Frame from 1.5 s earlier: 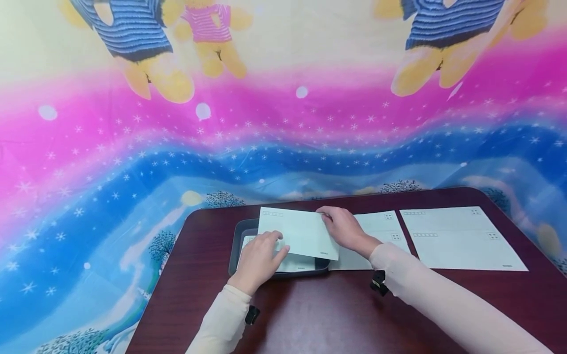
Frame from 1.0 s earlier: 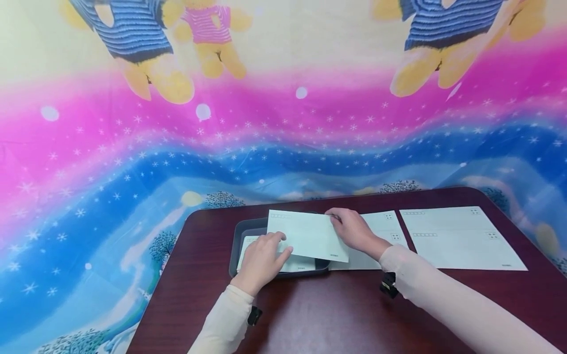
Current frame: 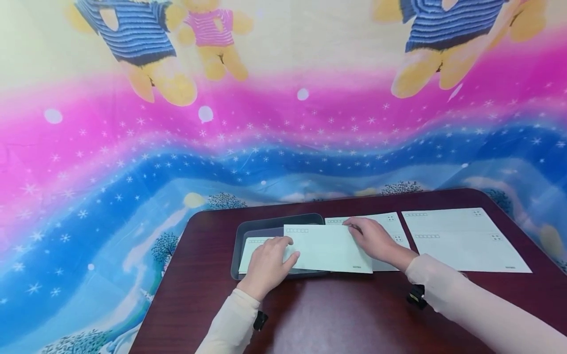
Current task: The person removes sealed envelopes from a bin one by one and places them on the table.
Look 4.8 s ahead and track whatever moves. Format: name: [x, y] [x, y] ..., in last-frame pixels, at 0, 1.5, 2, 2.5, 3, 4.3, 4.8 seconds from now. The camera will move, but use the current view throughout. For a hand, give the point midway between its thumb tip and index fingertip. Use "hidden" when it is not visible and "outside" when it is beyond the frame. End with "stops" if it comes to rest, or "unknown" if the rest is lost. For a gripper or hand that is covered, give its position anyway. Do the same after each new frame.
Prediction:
pale green envelope: [325, 248] [361, 251] [375, 257] [389, 265] [402, 267] [432, 272] [446, 272]
left hand: [299, 249] [317, 254] [322, 257] [331, 260] [340, 266] [363, 276] [369, 278]
right hand: [349, 227] [385, 231] [397, 237] [408, 244] [420, 244] [449, 249] [463, 249]

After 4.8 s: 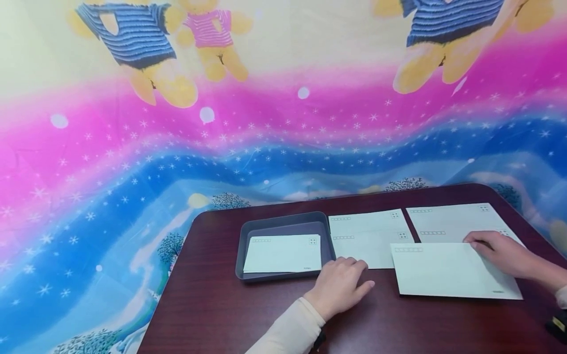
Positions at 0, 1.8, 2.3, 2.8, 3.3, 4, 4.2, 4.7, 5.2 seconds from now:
pale green envelope: [452, 269] [484, 267] [486, 266] [489, 265] stops
left hand: [373, 277] [396, 285] [403, 287] [405, 288] [405, 288] [404, 287] [402, 284] [392, 278] [384, 277]
right hand: [469, 246] [510, 246] unknown

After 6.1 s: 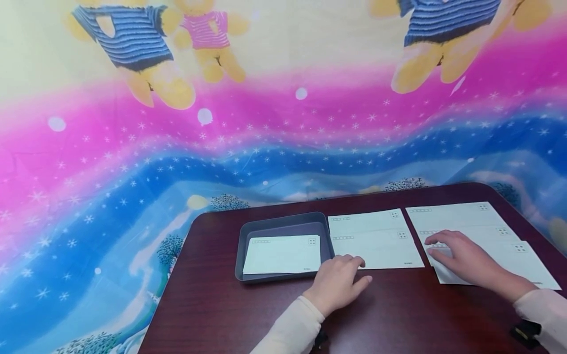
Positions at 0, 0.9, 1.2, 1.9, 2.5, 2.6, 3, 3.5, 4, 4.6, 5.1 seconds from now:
left hand: [371, 273] [357, 270] [352, 269] [338, 268] [328, 266] [326, 266] [317, 267] [307, 268] [300, 267] [292, 266] [283, 264]
right hand: [429, 249] [402, 252] [393, 254] [379, 256] [372, 258] [370, 258] [362, 258] [351, 259] [337, 259] [326, 255] [314, 252]

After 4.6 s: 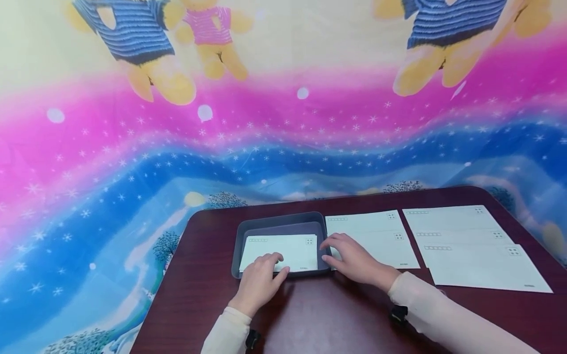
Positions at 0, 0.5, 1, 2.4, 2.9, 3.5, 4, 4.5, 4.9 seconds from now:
left hand: [289, 266] [280, 263] [278, 259] [279, 255] [278, 258] [279, 257] [277, 254] [276, 250] [276, 247]
right hand: [324, 255] [311, 252] [306, 246] [300, 252] [300, 253] [298, 249] [299, 243] [298, 233] [296, 231]

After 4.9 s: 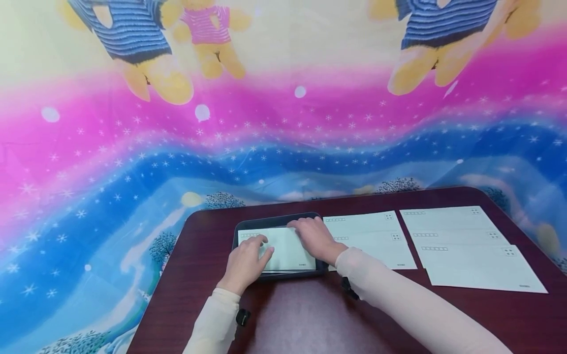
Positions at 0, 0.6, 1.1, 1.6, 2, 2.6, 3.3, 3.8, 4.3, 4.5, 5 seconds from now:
pale green envelope: [276, 249] [278, 244] [280, 239] [283, 237] [289, 238] [298, 238] [308, 240] [314, 242] [323, 246] [326, 248] [334, 248]
left hand: [273, 246] [273, 242] [273, 240] [275, 241] [278, 242] [283, 242] [287, 243] [294, 245] [298, 248] [299, 248] [305, 248]
right hand: [293, 230] [294, 225] [297, 221] [300, 219] [306, 218] [316, 218] [329, 220] [335, 222] [344, 226] [348, 227] [358, 228]

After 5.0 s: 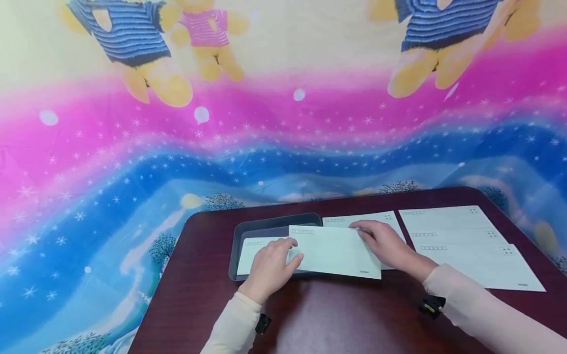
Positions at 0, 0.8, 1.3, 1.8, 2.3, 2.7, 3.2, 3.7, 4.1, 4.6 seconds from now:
pale green envelope: [333, 251] [349, 253] [356, 256] [366, 260] [373, 261] [375, 262] [379, 263] [377, 262] stops
left hand: [303, 251] [308, 254] [314, 256] [318, 258] [321, 258] [324, 259] [329, 259] [331, 261] [334, 259] [339, 259]
right hand: [358, 231] [375, 232] [382, 234] [389, 237] [395, 240] [397, 241] [399, 242] [397, 242] [395, 239] [394, 238]

